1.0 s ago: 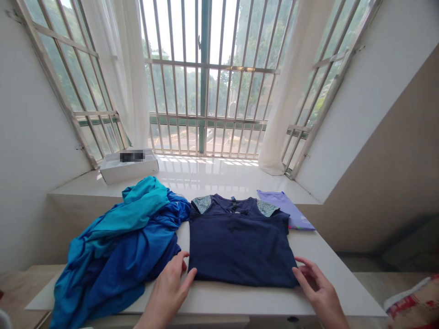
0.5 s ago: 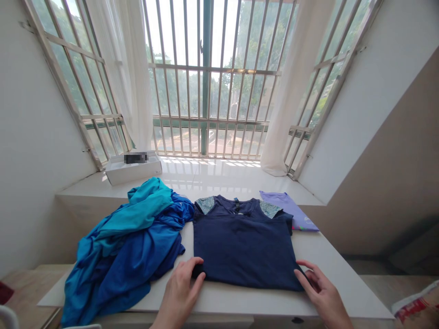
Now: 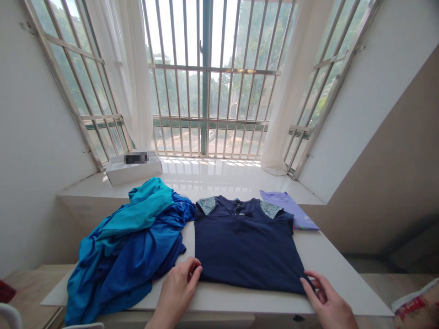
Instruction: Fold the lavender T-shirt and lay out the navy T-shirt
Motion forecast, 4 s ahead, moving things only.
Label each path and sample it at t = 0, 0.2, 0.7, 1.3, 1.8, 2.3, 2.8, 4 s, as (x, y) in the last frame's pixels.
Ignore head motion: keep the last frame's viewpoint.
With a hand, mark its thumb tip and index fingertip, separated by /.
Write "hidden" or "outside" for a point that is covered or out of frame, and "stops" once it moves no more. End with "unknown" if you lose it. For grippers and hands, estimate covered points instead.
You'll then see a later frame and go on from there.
left hand: (197, 267)/(200, 271) (196, 268)/(199, 272) (195, 269)/(197, 275) (216, 254)/(217, 240) (233, 240)/(231, 222) (228, 232)/(225, 217) (210, 218)/(206, 215) (221, 223)/(220, 210)
right hand: (302, 281)/(305, 275) (303, 281)/(304, 276) (303, 283)/(305, 283) (299, 258)/(302, 254) (263, 243)/(268, 229) (228, 212)/(227, 209) (228, 217)/(226, 215) (219, 220)/(219, 220)

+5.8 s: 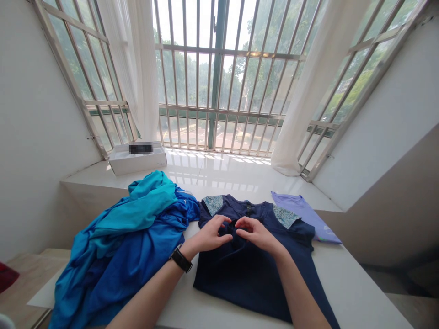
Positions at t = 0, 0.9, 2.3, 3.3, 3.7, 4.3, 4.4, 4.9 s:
left hand: (231, 238)/(232, 223) (231, 237)/(236, 228) (208, 214)/(206, 204) (210, 221)/(207, 216) (208, 220)/(204, 214) (208, 216)/(212, 213) (210, 216)/(212, 212) (206, 218)/(209, 212)
right hand: (236, 232)/(236, 228) (235, 232)/(234, 228) (240, 230)/(249, 239) (245, 229)/(256, 243) stops

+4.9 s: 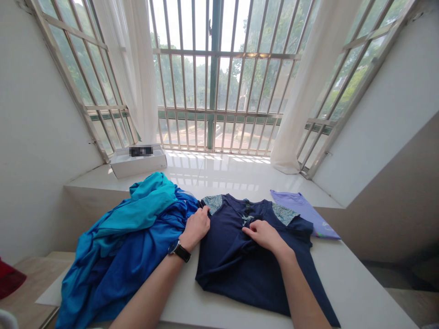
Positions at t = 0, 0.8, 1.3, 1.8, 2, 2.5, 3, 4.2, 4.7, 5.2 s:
left hand: (206, 217)/(209, 211) (207, 220)/(208, 200) (211, 222)/(219, 201) (220, 215)/(227, 211) (213, 214)/(224, 209) (217, 218)/(215, 205) (219, 213)/(216, 203) stops

